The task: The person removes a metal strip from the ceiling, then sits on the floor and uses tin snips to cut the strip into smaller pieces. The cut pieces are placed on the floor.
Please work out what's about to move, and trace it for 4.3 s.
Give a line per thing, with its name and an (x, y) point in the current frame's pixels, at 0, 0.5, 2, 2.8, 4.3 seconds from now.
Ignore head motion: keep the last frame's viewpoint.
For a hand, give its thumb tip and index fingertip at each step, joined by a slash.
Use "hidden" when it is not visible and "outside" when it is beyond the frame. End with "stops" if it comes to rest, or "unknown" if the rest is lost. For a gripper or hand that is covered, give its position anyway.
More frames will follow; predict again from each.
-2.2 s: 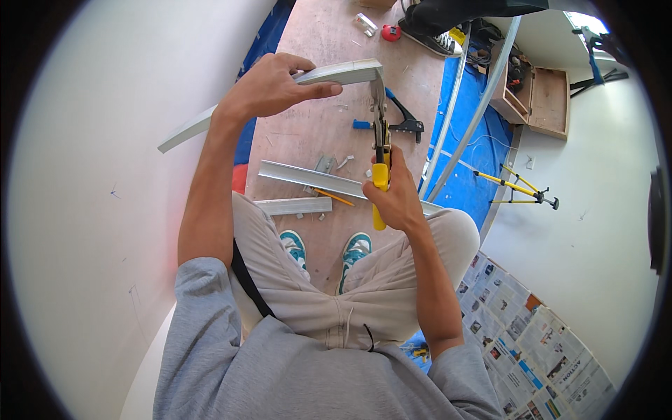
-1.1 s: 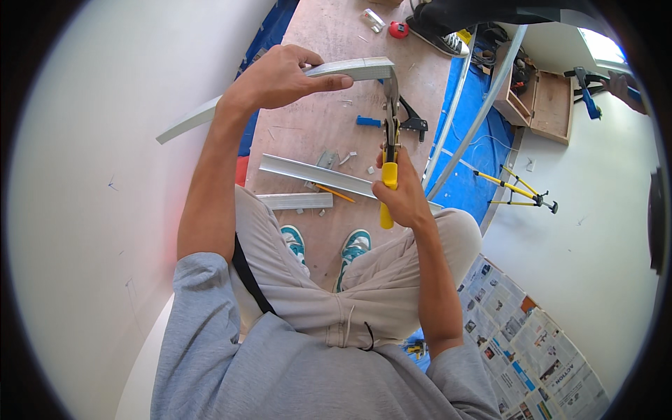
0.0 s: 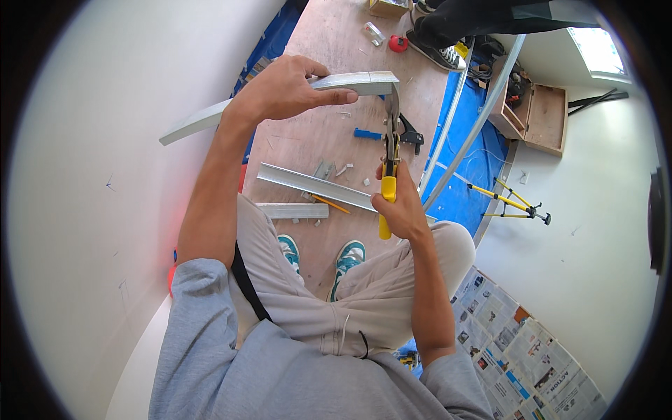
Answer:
yellow-handled tin snips: (391, 161) (390, 159) (375, 175) (382, 170) (427, 216)
silver metal channel strip: (279, 90) (276, 90) (273, 106) (279, 96) (350, 167)
left hand: (351, 106)/(321, 86) (349, 105)/(319, 86) (346, 121)/(311, 105) (348, 115)/(317, 93) (393, 167)/(380, 154)
right hand: (372, 196)/(388, 162) (373, 195)/(388, 164) (354, 211)/(362, 190) (359, 204)/(379, 178) (418, 175)/(456, 186)

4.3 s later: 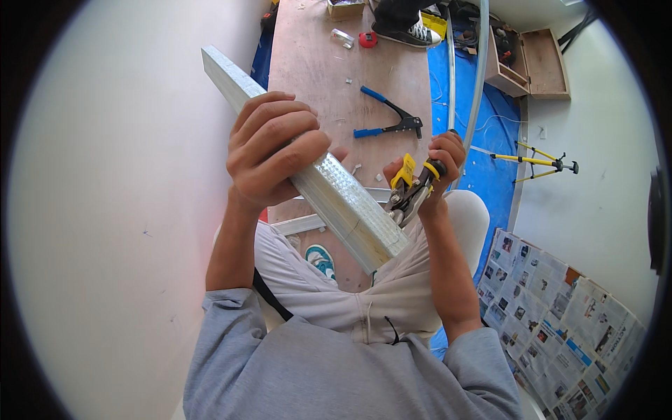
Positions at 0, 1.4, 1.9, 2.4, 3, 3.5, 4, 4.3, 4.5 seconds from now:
yellow-handled tin snips: (414, 190) (355, 217) (346, 232) (345, 230) (346, 234) (338, 227) (340, 201) (329, 216) (329, 220)
silver metal channel strip: (304, 164) (310, 100) (318, 115) (321, 114) (324, 117) (337, 103) (336, 133) (334, 142) (337, 143)
left hand: (347, 153)/(322, 145) (310, 111)/(310, 97) (328, 150)/(329, 121) (332, 147)/(330, 118) (332, 154)/(332, 123) (322, 125)/(322, 91) (304, 155)/(324, 118) (313, 114)/(323, 133) (333, 155)/(340, 142)
right hand: (397, 154)/(430, 152) (379, 284)/(335, 247) (382, 297)/(339, 272) (381, 297)/(343, 273) (386, 299)/(347, 280) (357, 278)/(341, 251) (350, 253)/(334, 225) (340, 254)/(335, 220) (338, 254)/(337, 219)

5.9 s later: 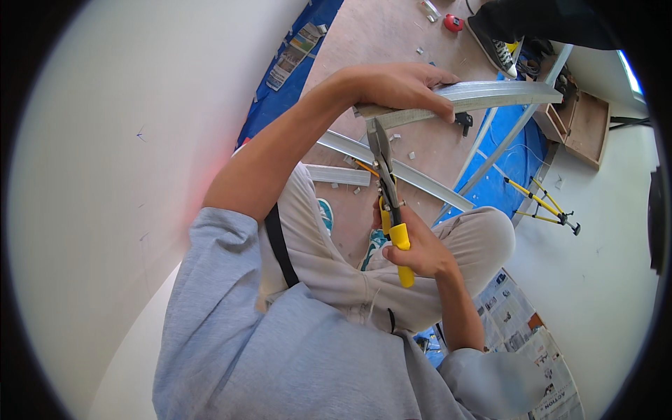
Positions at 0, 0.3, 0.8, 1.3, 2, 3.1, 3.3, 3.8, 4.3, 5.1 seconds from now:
yellow-handled tin snips: (390, 199) (392, 206) (389, 211) (388, 223) (385, 258) (381, 250) (383, 250) (378, 257) (383, 250) (382, 252)
silver metal channel strip: (462, 98) (463, 109) (463, 121) (466, 140) (470, 186) (459, 179) (458, 176) (456, 174) (454, 170) (457, 178)
left hand: (452, 125)/(454, 89) (458, 135)/(458, 102) (458, 144)/(460, 113) (457, 162)/(459, 133) (461, 204)/(463, 175) (451, 195)/(450, 169) (452, 191)/(451, 166) (449, 190)/(447, 165) (448, 186)/(446, 159) (448, 192)/(446, 173)
right hand: (383, 254)/(379, 210) (383, 257)/(378, 211) (379, 259)/(379, 221) (375, 271)/(377, 226) (370, 297)/(377, 250) (373, 287)/(371, 260) (367, 285)/(376, 249) (358, 297)/(389, 248) (369, 288)/(382, 251) (371, 290)/(379, 249)

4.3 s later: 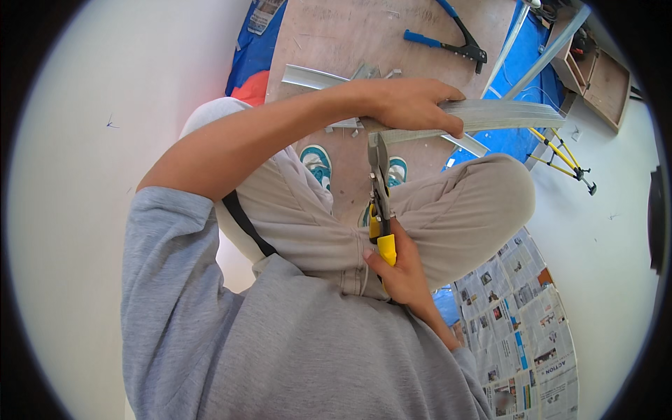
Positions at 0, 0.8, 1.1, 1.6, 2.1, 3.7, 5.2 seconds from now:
yellow-handled tin snips: (381, 209) (382, 210) (382, 211) (383, 207) (384, 188) (374, 187) (388, 198)
silver metal channel strip: (467, 117) (471, 128) (476, 127) (475, 119) (475, 102) (441, 106) (457, 99)
left hand: (460, 138)/(456, 102) (460, 147)/(457, 119) (468, 148)/(465, 115) (467, 141)/(465, 105) (473, 122)/(465, 97) (442, 118)/(434, 105) (444, 121)/(461, 76)
right hand: (365, 256)/(382, 209) (369, 255)/(378, 205) (370, 255)/(368, 215) (369, 251)/(371, 212) (367, 230)/(375, 201) (362, 229)/(368, 215) (380, 245)/(378, 227)

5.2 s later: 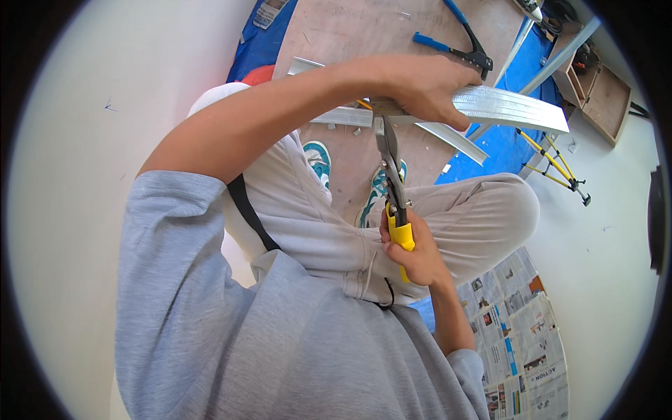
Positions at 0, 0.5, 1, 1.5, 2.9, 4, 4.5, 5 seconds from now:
silver metal channel strip: (472, 104) (469, 107) (472, 102) (466, 102) (477, 101) (480, 114) stops
left hand: (459, 125)/(477, 82) (453, 129)/(477, 87) (455, 125)/(477, 79) (449, 126)/(457, 86) (479, 121)/(473, 104) (482, 135)/(476, 110) stops
right hand: (386, 247)/(384, 228) (388, 252)/(392, 239) (392, 252)/(396, 241) (388, 248)/(394, 236) (382, 244)/(388, 232) (378, 237)/(386, 228) stops

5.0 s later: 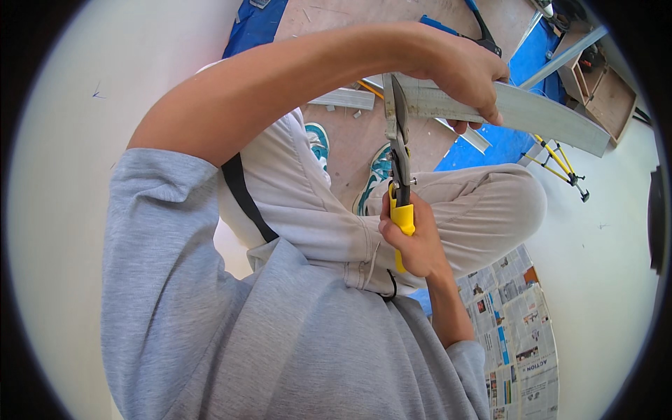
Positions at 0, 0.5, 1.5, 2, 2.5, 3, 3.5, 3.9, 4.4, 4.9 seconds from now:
yellow-handled tin snips: (400, 175) (399, 176) (402, 174) (417, 185) (422, 207) (416, 216) (413, 217) (413, 213) (416, 203) (416, 200)
silver metal channel strip: (498, 105) (498, 108) (491, 105) (509, 126) (506, 132) (500, 117) (498, 113) (498, 96) (503, 87) (505, 93)
left hand: (498, 127)/(492, 103) (497, 129)/(489, 105) (490, 126)/(482, 103) (510, 149)/(512, 126) (510, 156)/(510, 133) (511, 146)/(508, 117) (503, 141)/(500, 102) (502, 124)/(502, 86) (510, 116)/(507, 78) (516, 119)/(506, 80)
right hand: (382, 225)/(387, 214) (378, 223)/(385, 212) (385, 218)/(393, 208) (405, 239)/(407, 222) (409, 257)/(412, 234) (401, 268)/(406, 251) (398, 270)/(401, 254) (399, 267)/(403, 251) (401, 257)/(404, 238) (401, 251)/(406, 234)

